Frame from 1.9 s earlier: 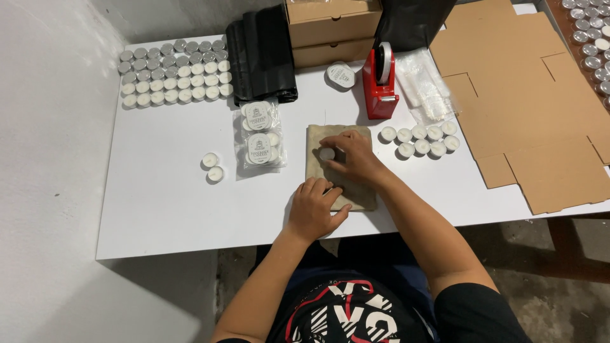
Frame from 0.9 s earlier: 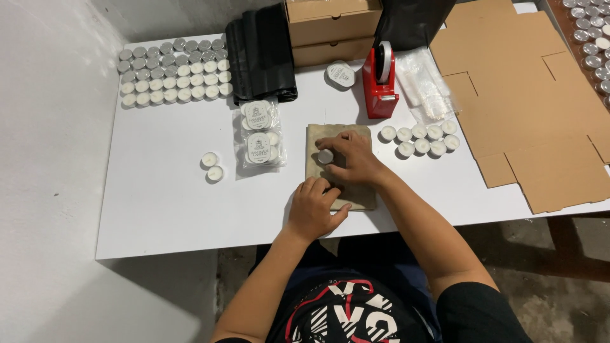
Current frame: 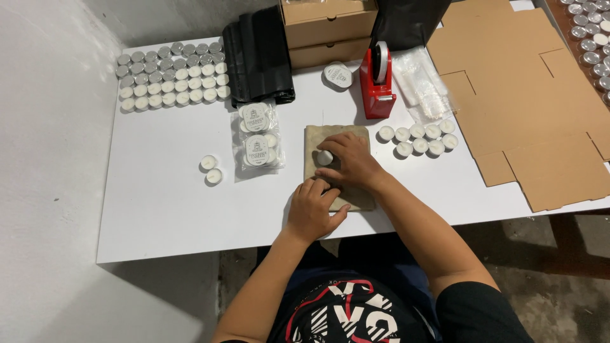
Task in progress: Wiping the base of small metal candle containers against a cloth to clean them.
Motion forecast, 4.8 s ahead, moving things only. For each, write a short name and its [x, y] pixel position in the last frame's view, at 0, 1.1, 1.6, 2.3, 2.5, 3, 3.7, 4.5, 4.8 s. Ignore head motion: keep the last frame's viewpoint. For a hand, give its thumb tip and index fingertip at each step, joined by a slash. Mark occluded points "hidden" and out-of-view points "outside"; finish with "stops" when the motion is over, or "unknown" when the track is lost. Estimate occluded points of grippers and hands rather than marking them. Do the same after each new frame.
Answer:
white tealight candle in metal cup: [324, 158] [385, 148] stops
white tealight candle in metal cup: [213, 176] [213, 176] [259, 182] [323, 190] [334, 179] [332, 176] [332, 156] [319, 170] [316, 175]
left hand: [347, 206]/[336, 196] [348, 207]/[339, 191] [233, 176]/[225, 166] [325, 197]/[325, 186] [343, 197]/[336, 170] [351, 240]/[343, 210] [345, 233]/[343, 210] [345, 230]/[344, 215] [343, 230]/[341, 220]
right hand: [316, 172]/[320, 149] [388, 156]/[389, 150] [389, 154]/[391, 152] [389, 154]/[391, 151] [391, 155]/[393, 152] [335, 185]/[329, 168] [334, 169]/[327, 153] [316, 175]/[309, 163] [313, 183]/[306, 170]

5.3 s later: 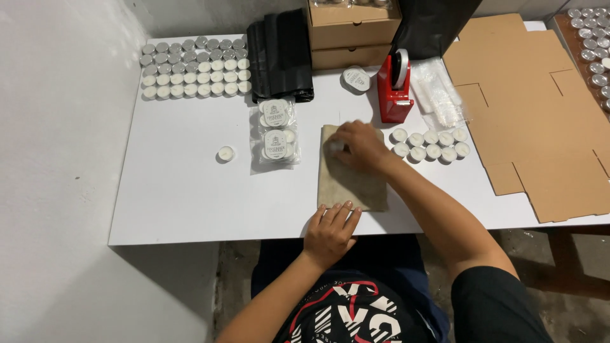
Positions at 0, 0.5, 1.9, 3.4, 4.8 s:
white tealight candle in metal cup: [336, 146] [337, 138] [331, 191] [344, 141] [356, 131]
left hand: [352, 230]/[359, 210] [353, 228]/[358, 210] [351, 230]/[352, 223] [355, 230]/[360, 210] [353, 229]/[360, 209]
right hand: [335, 154]/[331, 141] [334, 147]/[333, 134] [327, 199]/[320, 188] [342, 149]/[339, 136] [354, 138]/[352, 126]

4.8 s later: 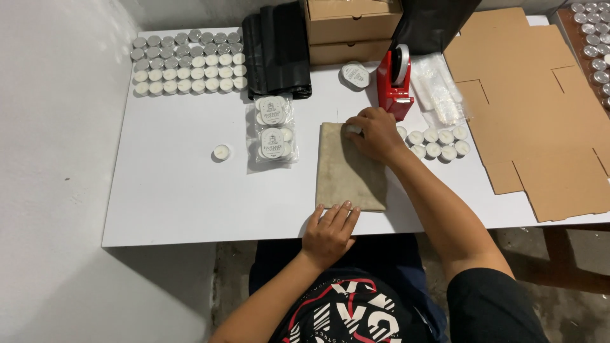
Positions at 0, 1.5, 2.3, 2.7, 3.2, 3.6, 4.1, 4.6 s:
white tealight candle in metal cup: [354, 130] [351, 164] [346, 185] [351, 139] [365, 133] [363, 190] [374, 164] [383, 176]
left hand: [351, 229]/[358, 209] [354, 232]/[359, 217] [349, 232]/[349, 226] [352, 232]/[361, 209] [351, 232]/[363, 208] [351, 231]/[357, 216] [352, 232]/[363, 210] [373, 247]/[375, 218]
right hand: [352, 136]/[349, 124] [352, 172]/[347, 158] [343, 191]/[341, 176] [348, 147]/[347, 136] [364, 139]/[362, 128] [361, 197]/[357, 185] [375, 172]/[369, 160] [393, 176]/[379, 165]

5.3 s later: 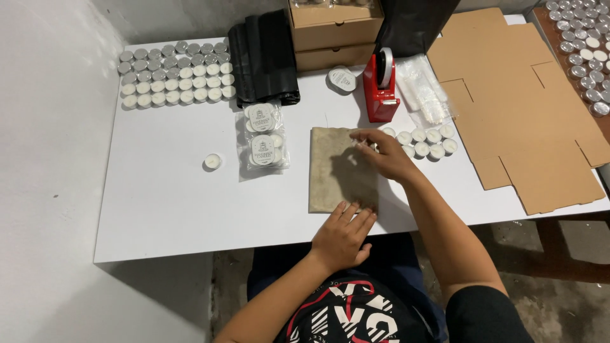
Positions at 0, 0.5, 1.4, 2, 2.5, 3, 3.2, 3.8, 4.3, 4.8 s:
white tealight candle in metal cup: [363, 143] [369, 165] [354, 140] [343, 142] [346, 153] [340, 159] [339, 169] [338, 170] [339, 163] [338, 164]
left hand: [370, 245]/[375, 215] [371, 244]/[373, 221] [365, 244]/[376, 214] [362, 246]/[375, 216] [356, 232]/[362, 206] [332, 184]/[330, 158] [332, 185]/[331, 160] [332, 185]/[330, 161] [334, 184]/[332, 168] [333, 185]/[331, 169]
right hand: [356, 145]/[352, 135] [380, 152]/[357, 158] [348, 145]/[347, 137] [335, 147]/[336, 138] [345, 158]/[344, 146] [339, 168]/[339, 151] [336, 174]/[339, 161] [336, 175]/[338, 163] [336, 171]/[337, 155] [337, 172]/[338, 154]

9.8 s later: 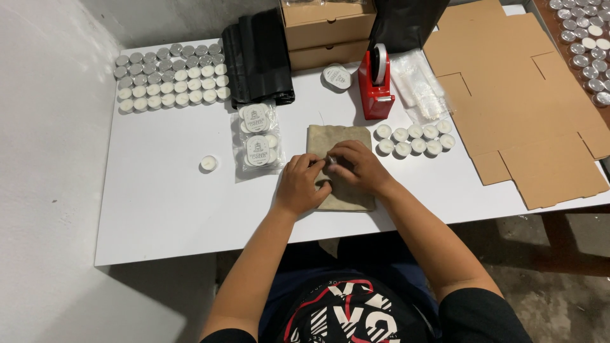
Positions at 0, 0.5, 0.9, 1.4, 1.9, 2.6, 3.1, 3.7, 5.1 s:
right hand: [330, 167]/[329, 155] [335, 159]/[332, 152] [329, 179]/[332, 166] [331, 170]/[330, 154] [331, 168]/[330, 149] [330, 175]/[333, 158] [331, 170]/[331, 154] [330, 172]/[331, 156] [333, 159]/[331, 145]

